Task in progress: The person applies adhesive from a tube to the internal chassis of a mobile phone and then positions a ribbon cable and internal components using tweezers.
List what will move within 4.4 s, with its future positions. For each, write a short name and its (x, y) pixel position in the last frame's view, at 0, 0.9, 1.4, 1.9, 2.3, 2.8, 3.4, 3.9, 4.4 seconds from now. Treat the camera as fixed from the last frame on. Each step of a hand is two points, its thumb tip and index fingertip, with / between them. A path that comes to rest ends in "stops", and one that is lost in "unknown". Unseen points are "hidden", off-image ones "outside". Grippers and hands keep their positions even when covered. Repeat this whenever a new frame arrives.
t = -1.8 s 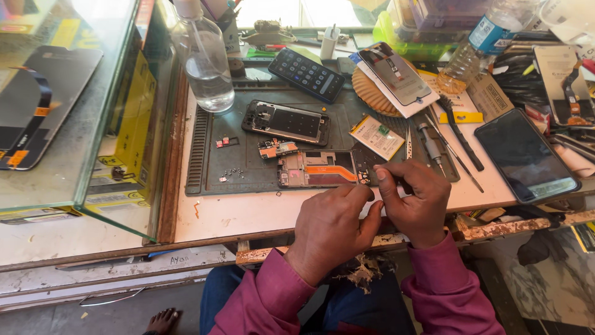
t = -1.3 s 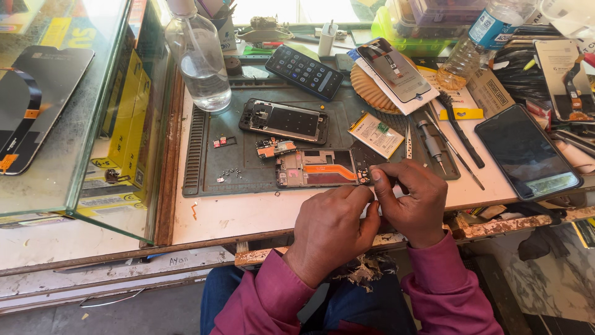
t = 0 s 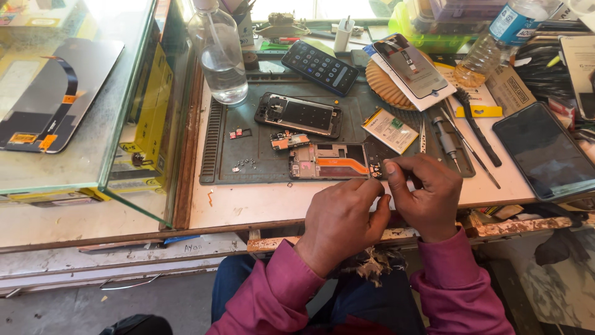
small orange ribbon cable: (210, 198) (210, 198) (210, 198) (210, 198) (216, 203) (259, 197) (311, 189) (318, 191) (317, 186)
left hand: (386, 198)/(372, 201) (298, 178)/(295, 179) (258, 192)/(256, 183) (209, 209)/(200, 204) (207, 205)/(205, 207) (222, 203)/(214, 204) (304, 196)/(306, 203) (306, 194)/(314, 198) (308, 195)/(311, 198)
right hand: (389, 162)/(391, 162) (392, 163)/(392, 163) (387, 162)/(388, 164) (383, 165)/(384, 165) (383, 167)/(385, 166) (378, 170)/(382, 170) (320, 201)/(316, 181) (328, 190)/(324, 185) (330, 195)/(326, 184)

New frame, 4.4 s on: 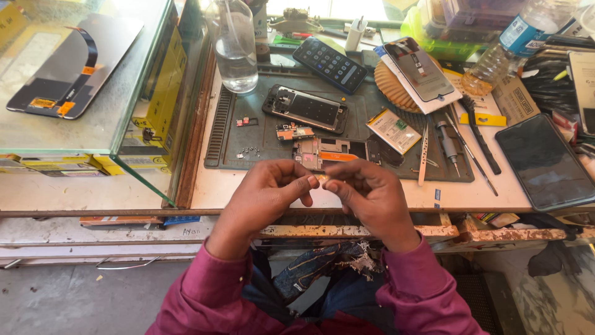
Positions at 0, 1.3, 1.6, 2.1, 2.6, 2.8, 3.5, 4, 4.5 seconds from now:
small orange ribbon cable: (321, 178) (335, 168) (328, 170) (326, 169) (325, 169) (325, 168) (325, 167) (331, 163) (328, 164)
left hand: (311, 185)/(314, 189) (296, 166)/(293, 159) (307, 170)/(303, 160) (309, 172)/(304, 163) (310, 173)/(306, 162) (310, 173)/(306, 162) (311, 175)/(308, 156) (311, 172)/(307, 157) (315, 175)/(310, 159)
right hand: (333, 187)/(330, 176) (343, 181)/(346, 174) (340, 180)/(339, 173) (339, 179)/(338, 172) (338, 179)/(336, 170) (338, 177)/(336, 169) (338, 178)/(336, 169) (346, 171)/(344, 160) (344, 171)/(341, 160)

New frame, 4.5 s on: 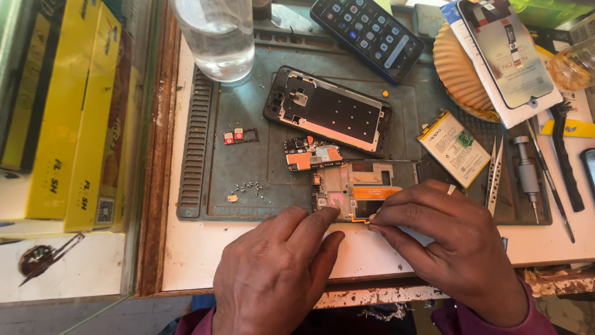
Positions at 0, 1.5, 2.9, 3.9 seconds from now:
left hand: (338, 239)/(331, 210) (338, 242)/(331, 214) (339, 250)/(333, 210) (332, 251)/(337, 213)
right hand: (380, 229)/(379, 216) (372, 233)/(373, 219) (372, 233)/(374, 219) (373, 239)/(378, 222)

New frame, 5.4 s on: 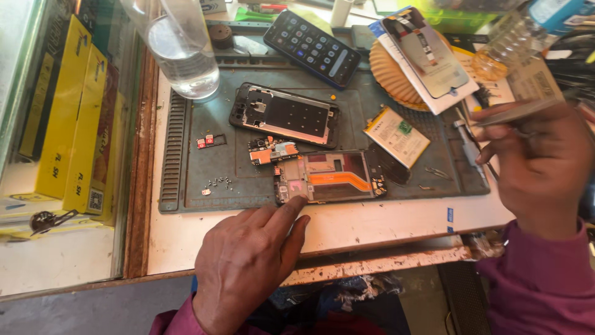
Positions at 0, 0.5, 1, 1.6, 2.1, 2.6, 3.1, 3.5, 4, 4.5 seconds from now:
metal tweezers: (516, 113) (361, 130) (346, 143) (346, 144) (345, 145) (345, 145) (347, 143) (347, 144) (347, 144) (365, 132)
left hand: (303, 223)/(299, 198) (304, 223)/(295, 197) (300, 224)/(299, 191) (297, 225)/(300, 193) (297, 225)/(299, 195) (295, 221)/(295, 186) (293, 226)/(299, 191) (292, 231)/(297, 191) stops
right hand: (495, 117)/(505, 100) (340, 159)/(343, 146) (328, 177)/(330, 158) (329, 179)/(330, 159) (328, 178)/(329, 159) (326, 179)/(327, 159) (328, 176)/(330, 157) (327, 178)/(328, 159) (327, 177)/(329, 158) (343, 165)/(347, 146)

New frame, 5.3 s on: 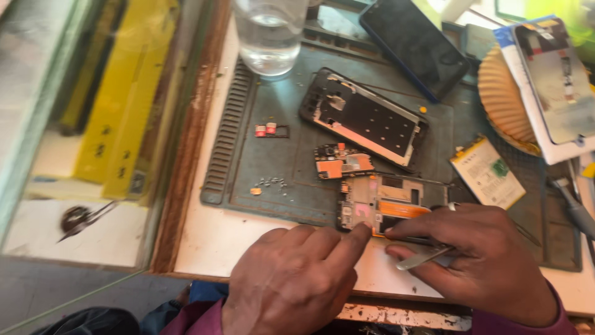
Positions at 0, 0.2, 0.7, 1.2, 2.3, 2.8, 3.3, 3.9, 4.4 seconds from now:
small orange ribbon cable: (378, 234) (386, 234) (376, 255) (388, 265) stops
small orange ribbon cable: (504, 244) (504, 244) (504, 244) (504, 244) (494, 234) (436, 258) (366, 287) (361, 284) (359, 290)
metal tweezers: (424, 257) (425, 256) (384, 319) (414, 287) (527, 242) (451, 310) (380, 329) (383, 326) outside
left hand: (342, 268)/(358, 225) (348, 270)/(363, 228) (364, 264)/(358, 234) (368, 268)/(357, 236) (375, 266)/(362, 244) (371, 274)/(358, 256) (367, 299)/(362, 279) (361, 299)/(358, 286) (358, 292)/(348, 285)
right hand: (395, 261)/(393, 231) (399, 251)/(399, 229) (390, 288)/(394, 264) (407, 283)/(405, 273) (514, 246)/(518, 234) (441, 291)/(444, 281) (375, 299)/(382, 291) (368, 299)/(375, 288) (366, 305)/(378, 292)

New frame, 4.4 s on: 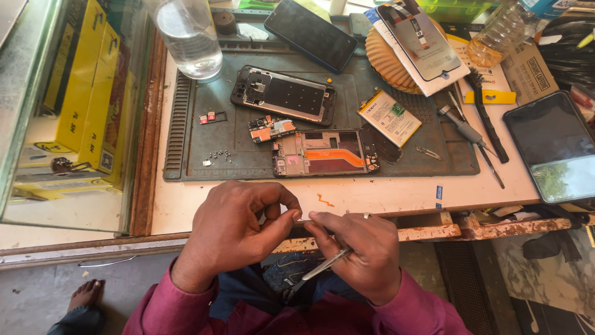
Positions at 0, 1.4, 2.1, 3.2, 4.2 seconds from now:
small orange ribbon cable: (324, 200) (324, 200) (324, 200) (324, 199) (312, 170)
small orange ribbon cable: (303, 221) (355, 192) (364, 186) hidden hidden
metal tweezers: (324, 266) (380, 225) (421, 194) (333, 222) (326, 188)
left hand: (295, 215)/(289, 214) (300, 208)/(294, 209) (300, 212)/(300, 203) (304, 210)/(300, 204) (291, 174)/(291, 151)
right hand: (309, 229)/(313, 213) (366, 204)/(367, 190) (397, 188)/(393, 176) (337, 211)/(339, 204) (326, 181)/(325, 165)

